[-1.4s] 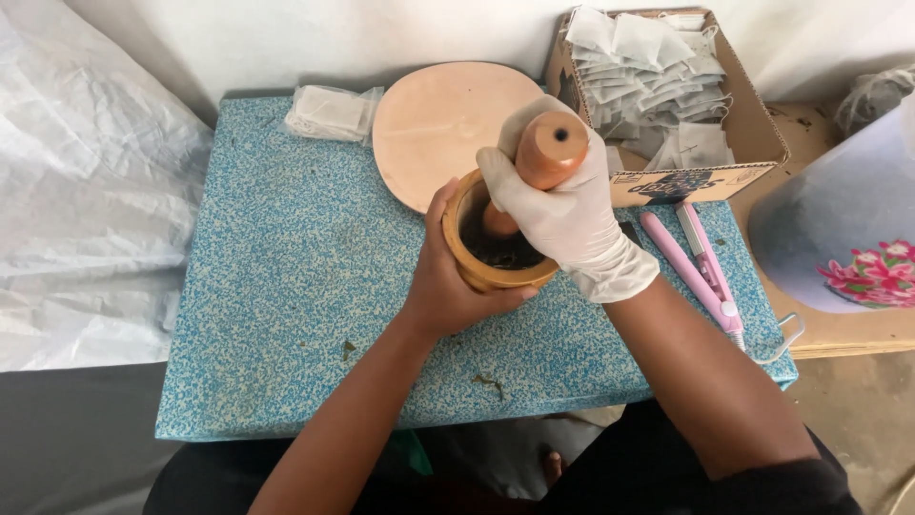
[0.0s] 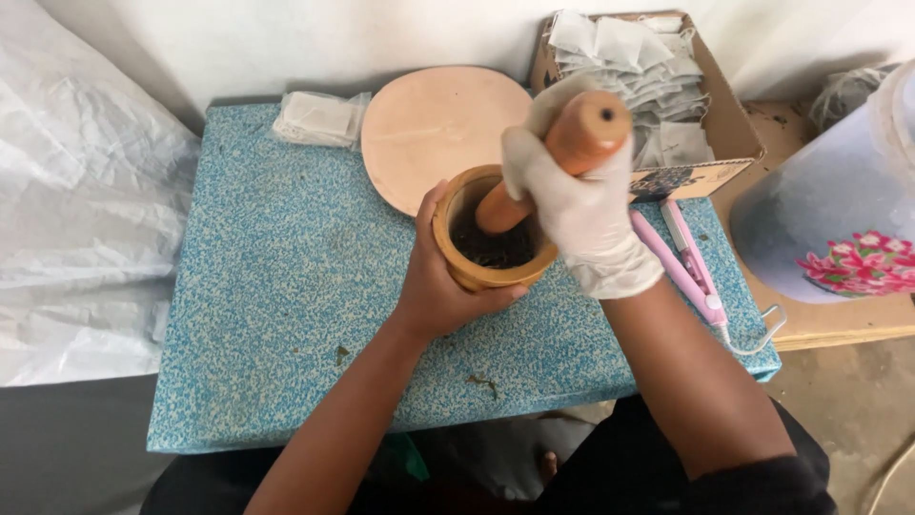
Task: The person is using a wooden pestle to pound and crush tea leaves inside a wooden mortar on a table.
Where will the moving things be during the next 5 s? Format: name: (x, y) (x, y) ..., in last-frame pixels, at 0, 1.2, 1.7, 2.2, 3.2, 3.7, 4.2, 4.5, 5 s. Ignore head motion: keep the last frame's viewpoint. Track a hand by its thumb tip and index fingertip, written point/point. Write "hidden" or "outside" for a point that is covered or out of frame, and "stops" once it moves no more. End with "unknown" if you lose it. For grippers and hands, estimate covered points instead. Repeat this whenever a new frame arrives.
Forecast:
wooden pestle: (555, 162) (586, 181) (571, 187) (554, 183) (527, 174) (542, 171) (550, 180) (542, 179) (547, 170)
right hand: (504, 137)/(530, 125) (535, 160)/(565, 150) (520, 178)/(550, 174) (506, 156)/(532, 161) (480, 159)/(501, 159) (500, 150)/(525, 147) (500, 159)/(524, 152) (497, 158)/(521, 157) (512, 145)/(533, 144)

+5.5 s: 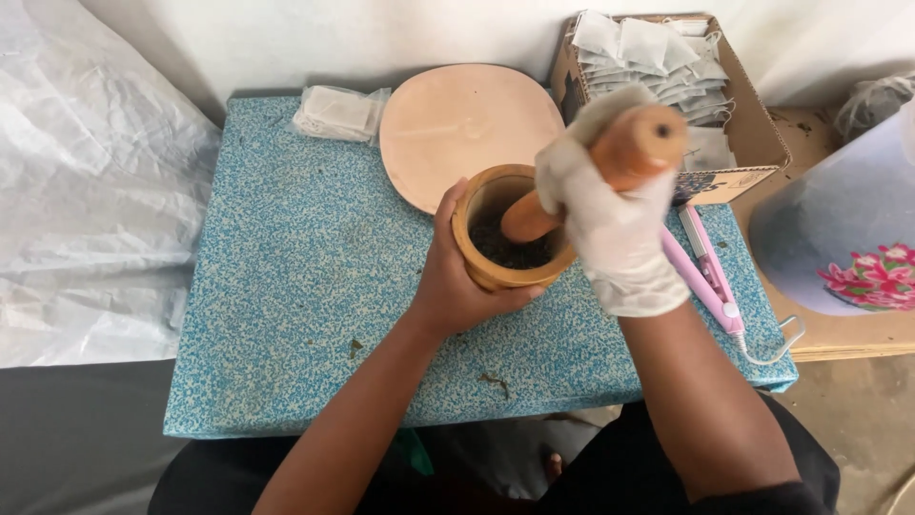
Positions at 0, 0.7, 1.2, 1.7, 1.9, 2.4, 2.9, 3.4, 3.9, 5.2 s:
wooden pestle: (595, 173) (592, 172) (574, 175) (565, 171) (580, 174) (562, 171) (566, 167) (570, 180) (579, 161) (577, 165)
right hand: (551, 150)/(578, 109) (545, 134)/(563, 143) (529, 151)/(543, 151) (521, 155)/(534, 155) (538, 149)/(554, 129) (520, 154)/(542, 150) (520, 128)/(539, 139) (514, 147)/(543, 142) (537, 125)/(559, 136) (537, 134)/(562, 126)

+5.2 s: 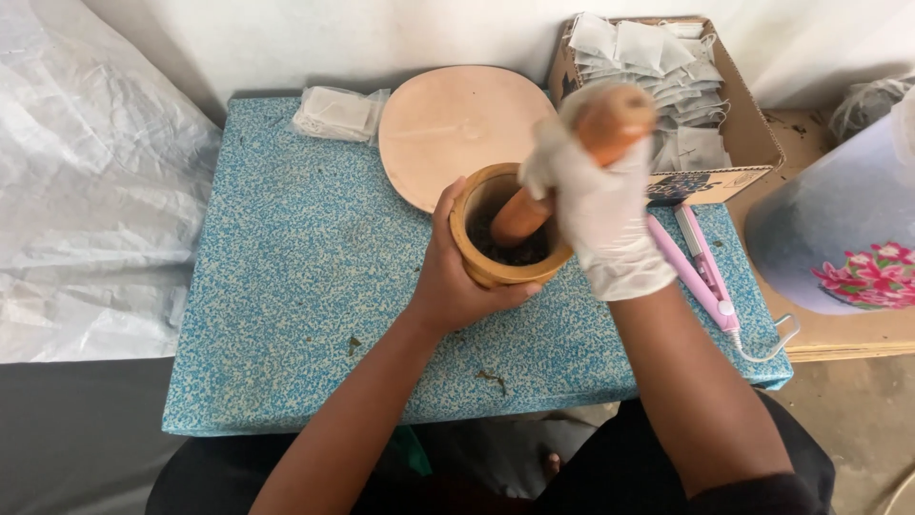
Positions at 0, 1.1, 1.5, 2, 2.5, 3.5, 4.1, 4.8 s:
wooden pestle: (573, 162) (595, 162) (572, 173) (545, 178) (546, 170) (584, 159) (563, 161) (572, 156)
right hand: (533, 131)/(558, 123) (556, 138)/(594, 80) (518, 134)/(535, 143) (487, 153)/(507, 159) (499, 138)/(513, 157) (536, 135)/(557, 145) (506, 125)/(531, 144) (518, 122)/(531, 145)

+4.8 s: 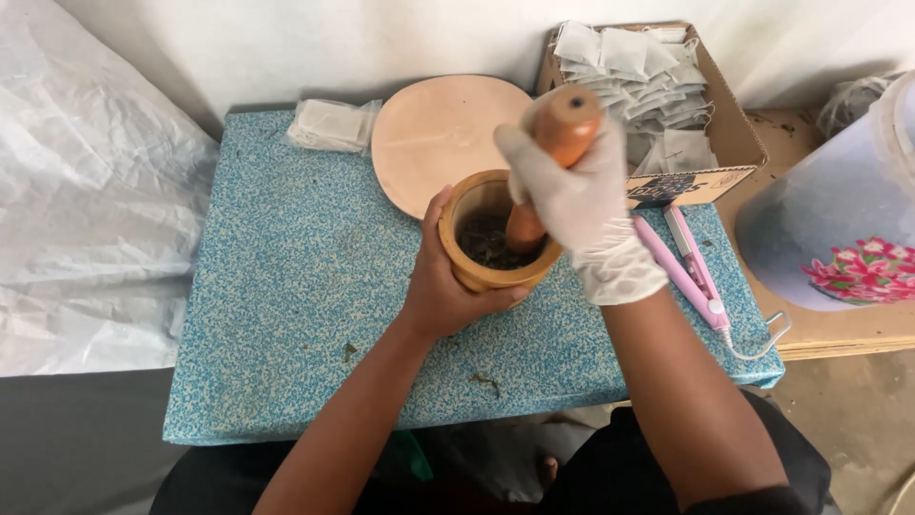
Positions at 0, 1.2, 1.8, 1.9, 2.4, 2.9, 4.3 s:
wooden pestle: (552, 163) (512, 170) (544, 172) (543, 176) (522, 180) (528, 177) (542, 185)
right hand: (499, 132)/(512, 153) (460, 146)/(482, 160) (497, 140)/(519, 157) (494, 142)/(517, 161) (468, 154)/(493, 174) (482, 144)/(506, 155) (502, 152)/(525, 163)

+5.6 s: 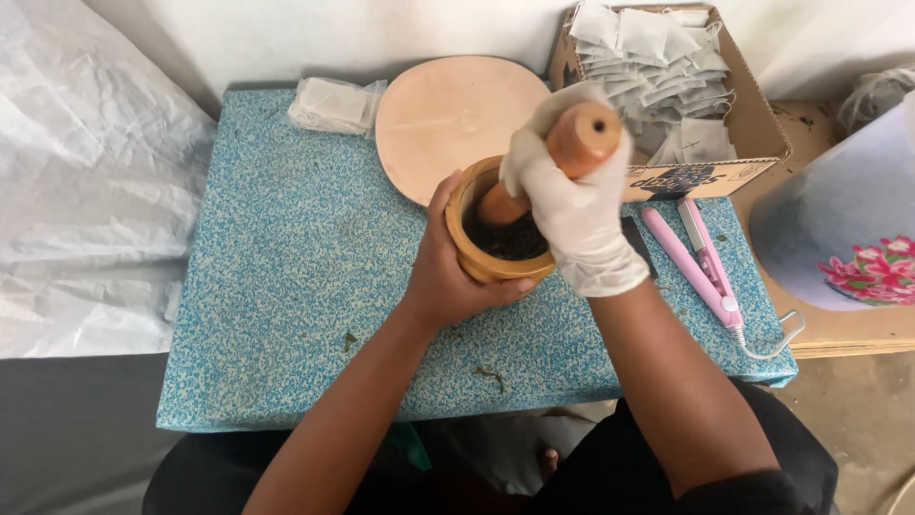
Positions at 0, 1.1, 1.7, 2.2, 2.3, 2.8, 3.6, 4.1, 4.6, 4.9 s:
wooden pestle: (553, 162) (585, 157) (613, 154) (577, 164) (568, 169) (595, 155) (553, 172) (565, 170) (552, 169) (562, 155)
right hand: (515, 141)/(532, 133) (552, 124)/(576, 122) (571, 128)/(605, 127) (537, 137)/(566, 130) (529, 148)/(553, 95) (550, 123)/(559, 100) (510, 134)/(540, 144) (521, 128)/(534, 137) (505, 135)/(520, 149) (517, 102)/(529, 110)

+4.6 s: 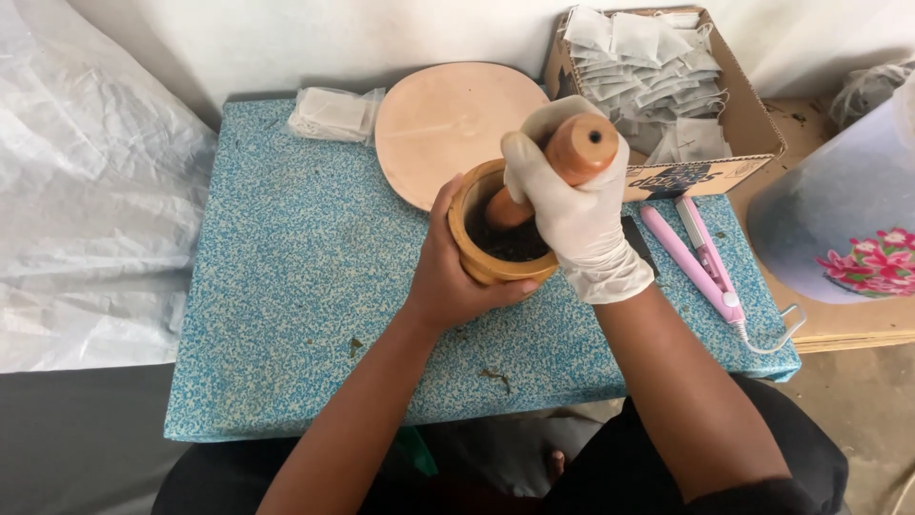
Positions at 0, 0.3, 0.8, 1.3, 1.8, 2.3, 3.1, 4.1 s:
wooden pestle: (555, 169) (566, 155) (584, 154) (570, 172) (540, 176) (531, 179) (543, 171) (549, 154)
right hand: (508, 137)/(523, 150) (521, 104)/(532, 112) (543, 110)/(557, 115) (513, 142)/(533, 154) (485, 152)/(509, 162) (481, 150)/(507, 162) (493, 140)/(504, 154) (501, 122)/(526, 141)

